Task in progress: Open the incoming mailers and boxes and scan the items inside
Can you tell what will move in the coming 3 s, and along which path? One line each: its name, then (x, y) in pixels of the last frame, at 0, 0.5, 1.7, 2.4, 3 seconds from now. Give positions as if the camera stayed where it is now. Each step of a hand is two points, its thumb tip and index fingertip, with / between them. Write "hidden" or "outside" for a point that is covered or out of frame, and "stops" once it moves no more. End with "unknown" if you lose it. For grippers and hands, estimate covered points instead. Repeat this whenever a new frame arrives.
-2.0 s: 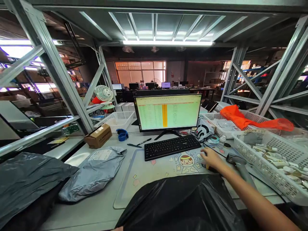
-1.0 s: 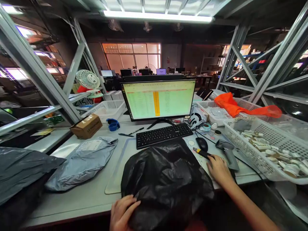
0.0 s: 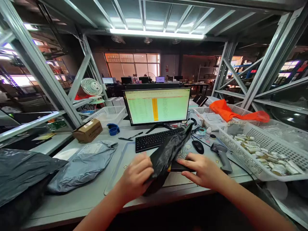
black plastic mailer: (167, 157) (141, 166) (145, 169) (148, 169) (143, 154)
black and yellow utility knife: (179, 167) (199, 150) (199, 160) stops
cream paper bag with contents: hidden hidden hidden (150, 181) (150, 166)
left hand: (152, 172)/(152, 179) (112, 165)/(116, 159) (137, 154)/(131, 164) (123, 154)/(125, 150) (140, 178)/(136, 175)
right hand: (183, 172)/(177, 162) (200, 150)/(200, 148) (151, 169)/(151, 170) (169, 185)/(165, 185) (162, 167)/(157, 161)

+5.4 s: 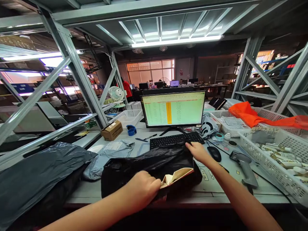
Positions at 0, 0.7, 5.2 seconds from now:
black plastic mailer: (149, 168) (164, 176) hidden
cream paper bag with contents: (176, 177) (143, 150) (166, 162)
left hand: (161, 190)/(155, 190) (135, 162)/(134, 164) (170, 149)/(168, 155)
right hand: (179, 148)/(184, 154) (200, 163)/(203, 172) unknown

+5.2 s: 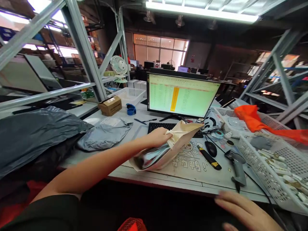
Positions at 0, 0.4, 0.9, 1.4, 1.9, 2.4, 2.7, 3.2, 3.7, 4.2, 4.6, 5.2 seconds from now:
cream paper bag with contents: (166, 149) (160, 161) (165, 162) (166, 160) (165, 158) (168, 161) (171, 161) (170, 162) (170, 163) (172, 165) (175, 168) (173, 166)
left hand: (173, 136)/(168, 142) (174, 141)/(171, 149) (175, 141)/(170, 147) (169, 144)/(173, 140) (175, 133)/(173, 141) (175, 132)/(173, 138) (168, 135)/(167, 140) (177, 145)/(178, 139) (182, 140)/(180, 140) (183, 140)/(183, 143) (184, 145)/(183, 147) (186, 146)/(187, 145)

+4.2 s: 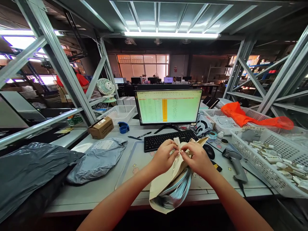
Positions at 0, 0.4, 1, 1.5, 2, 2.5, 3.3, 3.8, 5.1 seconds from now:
cream paper bag with contents: (172, 180) (176, 182) (173, 181) (178, 186) (187, 192) (193, 197) (183, 179) stops
left hand: (179, 151)/(179, 154) (181, 155)/(180, 157) (183, 156)/(183, 155) (186, 153)/(187, 155) (209, 188)/(206, 185) (211, 200)/(210, 194) (208, 197)/(206, 196) (207, 197)/(202, 195) (208, 192)/(205, 192)
right hand: (181, 152)/(182, 154) (186, 153)/(187, 157) (185, 151)/(184, 153) (187, 156)/(185, 157) (221, 169)/(217, 168) (226, 203)/(224, 193) (209, 195)/(205, 200) (212, 191)/(208, 199) (210, 196)/(209, 198)

